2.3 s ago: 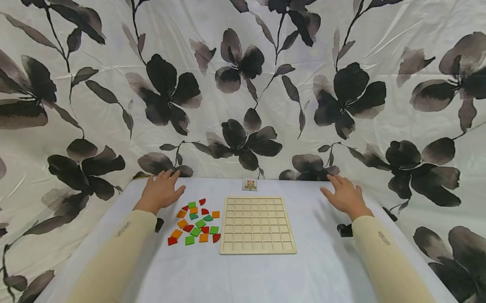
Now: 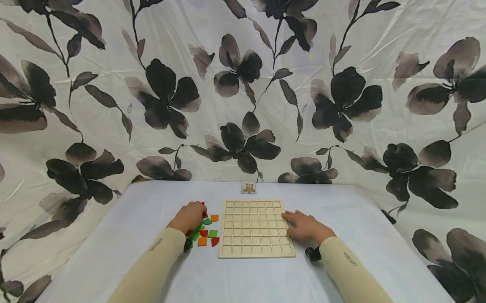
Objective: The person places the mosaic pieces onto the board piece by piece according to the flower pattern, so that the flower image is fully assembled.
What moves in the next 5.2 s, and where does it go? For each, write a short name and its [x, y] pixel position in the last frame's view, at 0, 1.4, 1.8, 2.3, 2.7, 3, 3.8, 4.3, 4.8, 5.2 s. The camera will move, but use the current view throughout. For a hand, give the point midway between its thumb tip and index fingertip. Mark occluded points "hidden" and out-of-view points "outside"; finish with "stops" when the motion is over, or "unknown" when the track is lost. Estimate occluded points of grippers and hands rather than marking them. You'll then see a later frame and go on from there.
red quarter-circle tile: [204, 215] [219, 207] [232, 208] [243, 208] [247, 209] stops
left hand: [199, 216] [213, 204] [226, 205] [235, 204] [239, 205] [240, 208] [235, 206] [215, 201] [198, 203] [197, 206]

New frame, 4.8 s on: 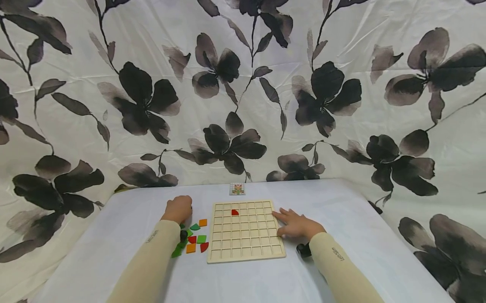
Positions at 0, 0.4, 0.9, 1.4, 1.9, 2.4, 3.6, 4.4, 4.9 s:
red quarter-circle tile: hidden hidden [197, 206] [222, 203] [235, 207] [243, 206] [251, 210] stops
left hand: [185, 208] [184, 212] [191, 206] [218, 202] [228, 205] [237, 204] [246, 205] [247, 211] [238, 207]

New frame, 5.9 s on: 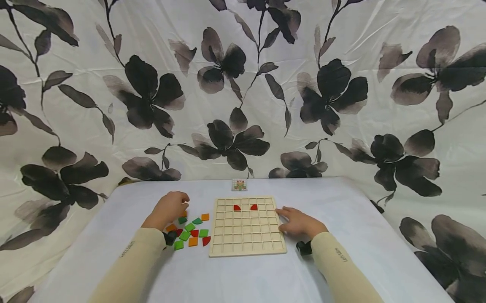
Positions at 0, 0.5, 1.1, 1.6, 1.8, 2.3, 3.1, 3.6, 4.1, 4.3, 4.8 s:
small red triangle tile: hidden hidden hidden [179, 205] [186, 203] [206, 200] [234, 202] [245, 205] stops
left hand: [183, 204] [169, 211] [169, 215] [175, 210] [182, 206] [200, 202] [228, 204] [237, 206] stops

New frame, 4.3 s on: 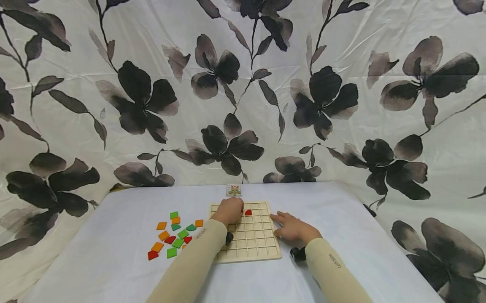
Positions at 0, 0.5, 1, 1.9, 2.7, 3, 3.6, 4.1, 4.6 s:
orange square tile: [199, 223] [199, 223] [199, 223] hidden [200, 223] [200, 223] [210, 221] [223, 221] [234, 220]
left hand: [235, 212] [235, 210] [232, 211] [206, 211] [192, 222] [193, 224] [204, 220] [217, 220] [227, 218]

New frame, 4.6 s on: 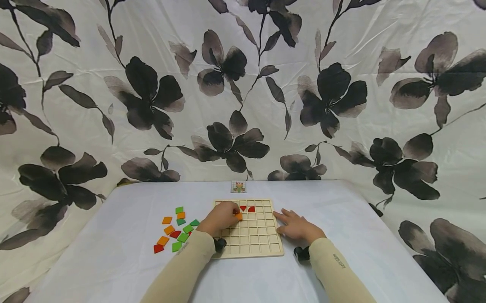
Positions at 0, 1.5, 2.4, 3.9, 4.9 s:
orange square tile: [181, 215] [181, 215] [181, 215] hidden [200, 212]
left hand: [231, 214] [236, 216] [207, 212] [178, 217] [197, 212]

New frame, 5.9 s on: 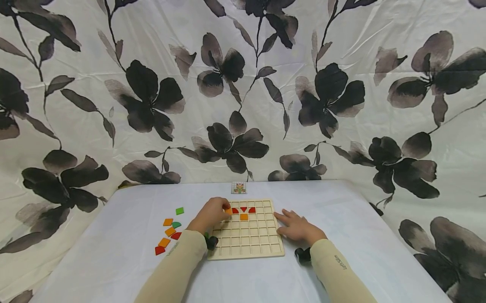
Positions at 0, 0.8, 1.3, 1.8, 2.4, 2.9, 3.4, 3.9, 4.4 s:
orange square tile: [228, 212] [235, 216] stops
orange square tile: [168, 222] [168, 222] [168, 222] [168, 222] [168, 222] [169, 222] [169, 221] [194, 213] [228, 212]
left hand: [224, 213] [229, 215] [229, 217] [227, 217] [196, 212] [169, 219] [164, 223] [189, 214] [223, 212]

